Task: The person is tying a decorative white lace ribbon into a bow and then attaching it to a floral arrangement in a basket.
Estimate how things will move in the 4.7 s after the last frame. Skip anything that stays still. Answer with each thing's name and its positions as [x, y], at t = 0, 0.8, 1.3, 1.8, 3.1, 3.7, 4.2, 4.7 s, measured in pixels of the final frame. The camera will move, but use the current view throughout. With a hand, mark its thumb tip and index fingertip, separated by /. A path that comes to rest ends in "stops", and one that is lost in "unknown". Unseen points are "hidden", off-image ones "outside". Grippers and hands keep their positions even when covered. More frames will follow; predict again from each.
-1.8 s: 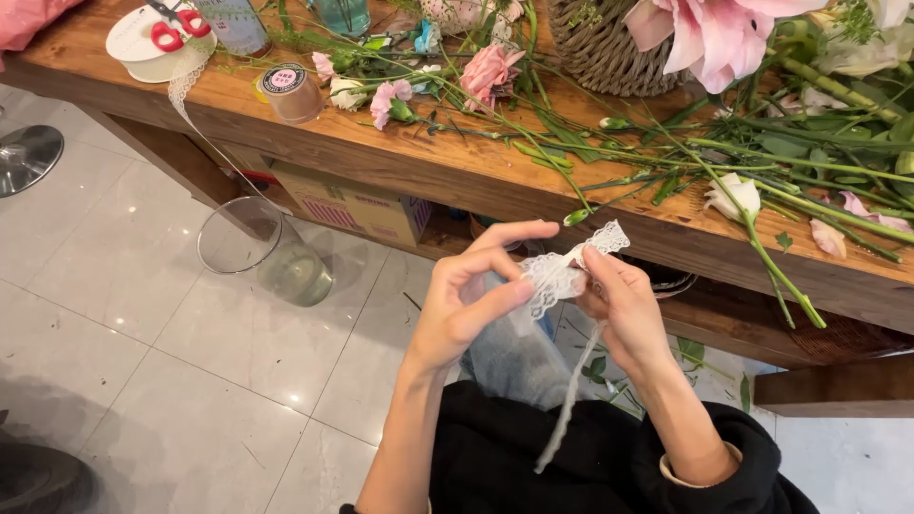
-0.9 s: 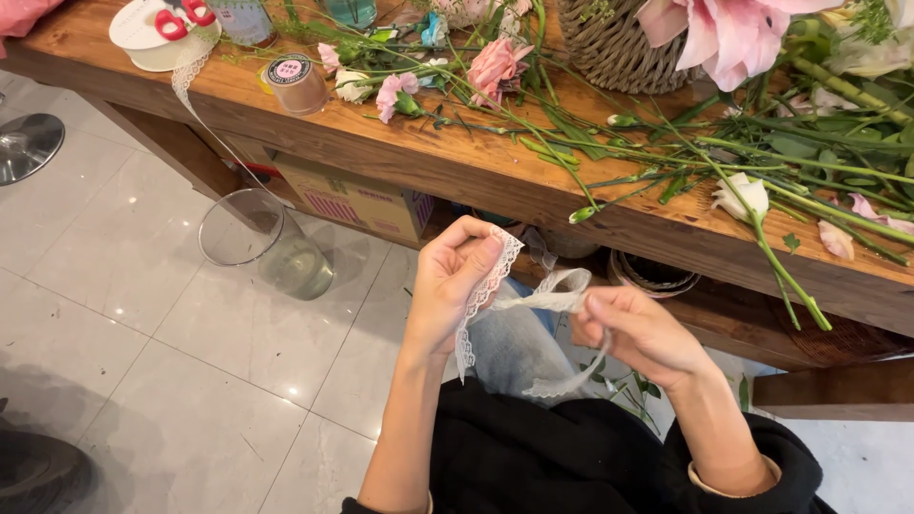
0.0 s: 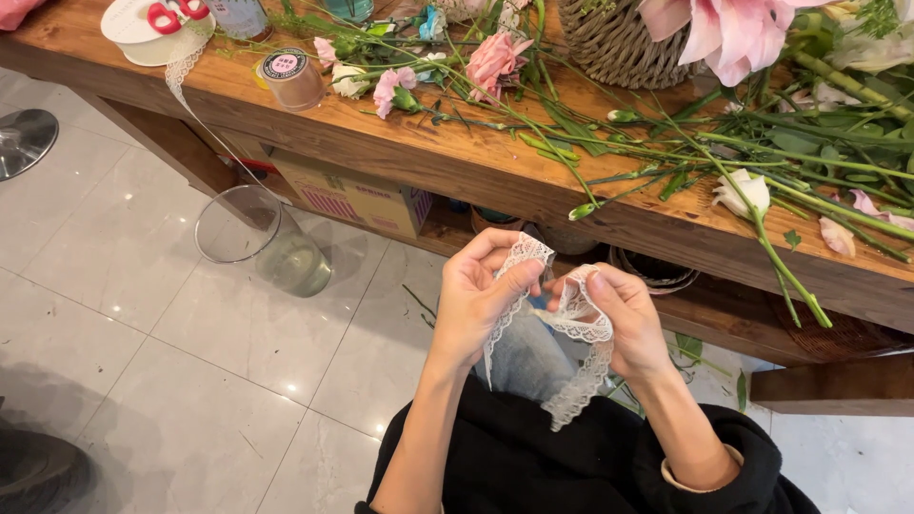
white lace ribbon bow: [550, 310] [561, 305] [570, 298] [543, 283] [571, 271] [567, 279] [565, 283] [574, 281]
left hand: [542, 260]/[536, 240] [546, 279]/[566, 273] [560, 287]/[560, 279] [535, 253]/[534, 254] [546, 275]/[548, 252] [554, 276]/[547, 275] [547, 275]/[540, 276] [538, 272]/[532, 285]
right hand: [590, 275]/[568, 286] [550, 310]/[561, 247] [554, 286]/[560, 285] [551, 296]/[569, 291] [577, 287]/[590, 275] [625, 255]/[587, 276] [572, 294]/[567, 272] [595, 278]/[590, 277]

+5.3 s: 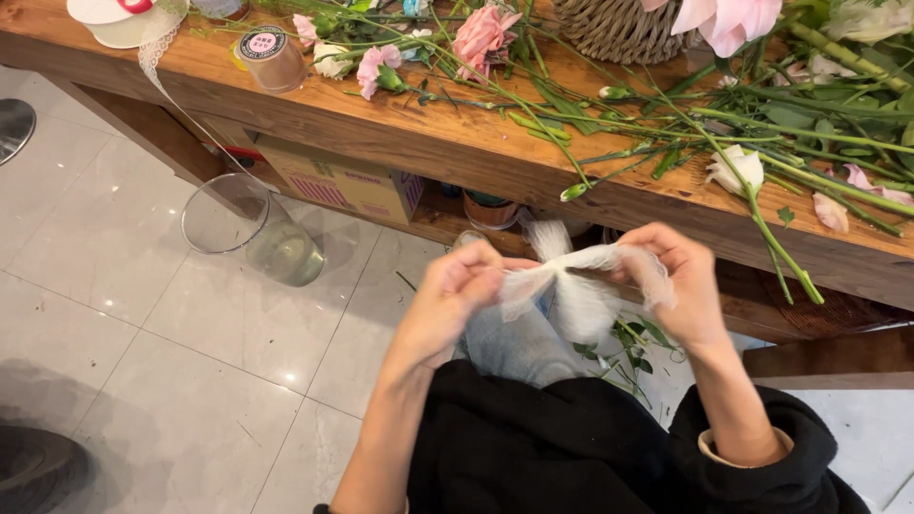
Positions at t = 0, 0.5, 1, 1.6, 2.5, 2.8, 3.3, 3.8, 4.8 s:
white lace ribbon bow: [560, 267] [554, 267] [590, 278] [578, 270] [603, 255] [589, 261] [614, 257] [569, 270] [514, 237]
left hand: [503, 273]/[499, 284] [495, 250]/[490, 263] [573, 316]/[558, 327] [561, 300]/[549, 281] [576, 309]/[557, 269] [571, 278]/[547, 288] [511, 275]/[504, 281] [554, 262]/[550, 264] [510, 228]/[506, 227]
right hand: [617, 253]/[614, 243] [655, 229]/[639, 211] [687, 221]/[555, 260] [562, 273]/[559, 265] [589, 269]/[585, 266] [572, 272]/[568, 270] [598, 267]/[596, 264] [574, 257]/[556, 280] [543, 303]/[553, 306]

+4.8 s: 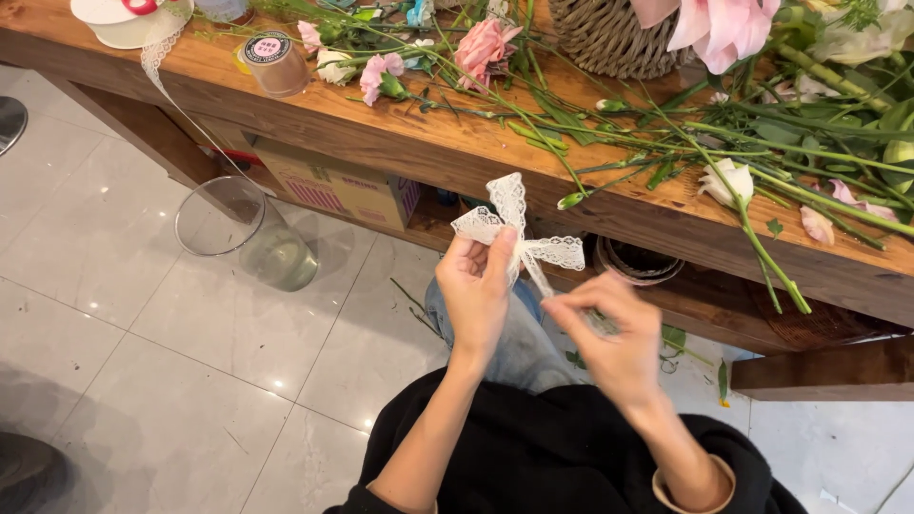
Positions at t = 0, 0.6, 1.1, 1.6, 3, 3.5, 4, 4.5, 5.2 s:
white lace ribbon bow: [514, 240] [575, 281] [591, 252] [597, 249] [594, 248] [576, 269] [588, 261] [577, 257] [546, 199]
left hand: [510, 231]/[506, 230] [563, 281]/[558, 263] [536, 263]/[544, 249] [568, 300]/[567, 281] [568, 311]/[546, 297] [545, 253]/[541, 259] [574, 261]/[570, 255] [551, 257]/[544, 261] [535, 204]/[531, 189]
right hand: [542, 305]/[551, 307] [538, 303]/[544, 267] [584, 260]/[596, 232] [597, 255]/[583, 254] [588, 256]/[585, 247] [573, 276]/[570, 286] [586, 254]/[584, 276] [570, 258]/[568, 264] [726, 215]/[690, 175]

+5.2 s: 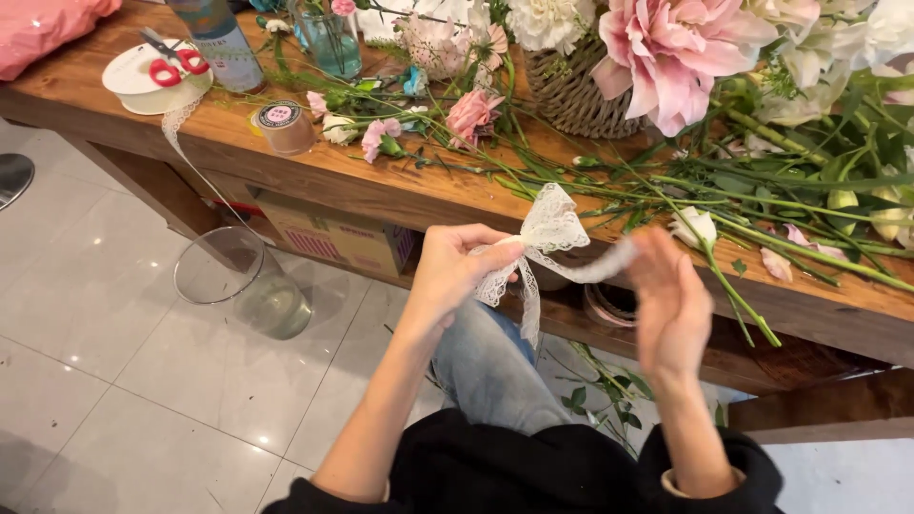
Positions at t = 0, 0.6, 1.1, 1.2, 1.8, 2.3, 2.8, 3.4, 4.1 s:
white lace ribbon bow: [531, 244] [558, 266] [574, 250] [578, 247] [567, 282] [567, 266] [580, 262] [562, 277] [556, 283]
left hand: [522, 249]/[518, 236] [544, 264]/[547, 252] [533, 229]/[519, 191] [486, 224]/[489, 214] [531, 262]/[542, 265] [533, 255]/[544, 259] [548, 284]/[531, 236] [552, 256]/[552, 249] [521, 252]/[530, 263]
right hand: [688, 256]/[656, 223] [547, 287]/[535, 276] [571, 249]/[572, 245] [574, 253]/[575, 249] [546, 278]/[559, 298] [560, 276]/[554, 273] [574, 266]/[578, 260] [560, 280]/[555, 297] [583, 284]/[567, 292]

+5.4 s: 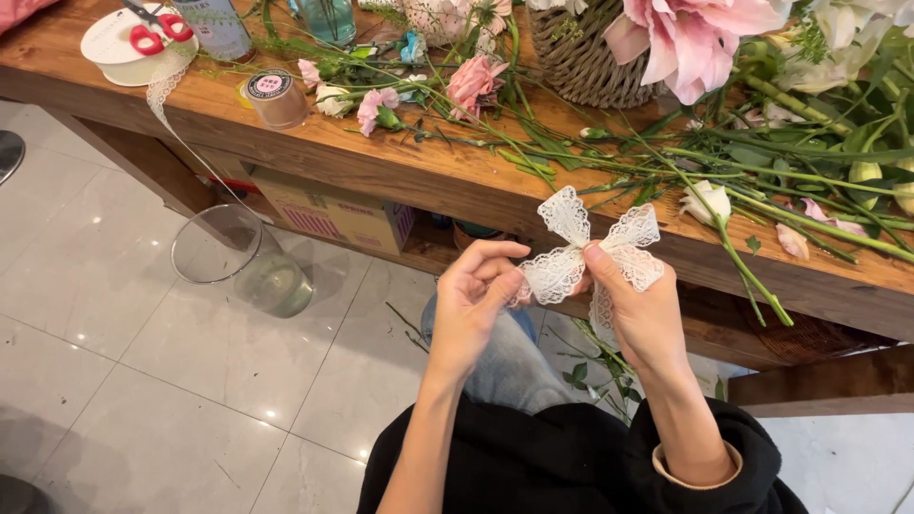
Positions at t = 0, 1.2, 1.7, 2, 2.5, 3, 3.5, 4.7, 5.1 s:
white lace ribbon bow: [586, 250] [579, 254] [605, 218] [600, 225] [593, 233] [601, 255] [588, 237] [580, 238] [574, 254]
left hand: [525, 268]/[528, 247] [531, 249]/[525, 238] [553, 284]/[554, 263] [572, 288]/[564, 254] [534, 234]/[541, 216] [551, 237]/[549, 220] [591, 302]/[570, 262] [550, 253]/[548, 260] [540, 233]/[548, 239]
right hand: [586, 247]/[583, 252] [576, 249]/[569, 266] [614, 212]/[603, 217] [608, 219]/[601, 207] [601, 221]/[586, 202] [617, 257]/[597, 271] [594, 224]/[584, 224] [575, 232]/[585, 231] [567, 253]/[568, 256]

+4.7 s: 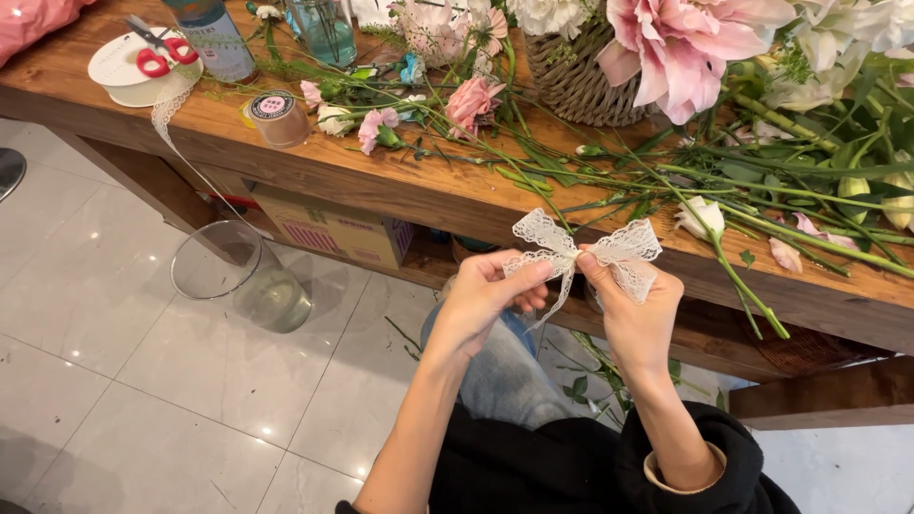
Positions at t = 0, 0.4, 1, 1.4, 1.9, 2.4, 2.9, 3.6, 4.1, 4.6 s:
white lace ribbon bow: [578, 254] [573, 269] [563, 263] [557, 264] [556, 245] [554, 92] [555, 59] [574, 74] [561, 70] [567, 65]
left hand: [549, 269]/[547, 275] [539, 249]/[547, 255] [505, 228]/[519, 269] [550, 264]/[550, 259] [548, 231]/[552, 226] [539, 90]/[527, 62] [520, 51]/[507, 30] [541, 44]/[525, 27] [500, 64]/[486, 33] [546, 37]/[534, 25]
right hand: [573, 248]/[583, 246] [565, 269]/[567, 271] [550, 255]/[554, 251] [554, 266]/[563, 259] [547, 251]/[555, 249] [557, 98]/[557, 107] [579, 45]/[623, 42] [573, 30]/[643, 38] [568, 31]/[630, 30] [541, 32]/[609, 26]

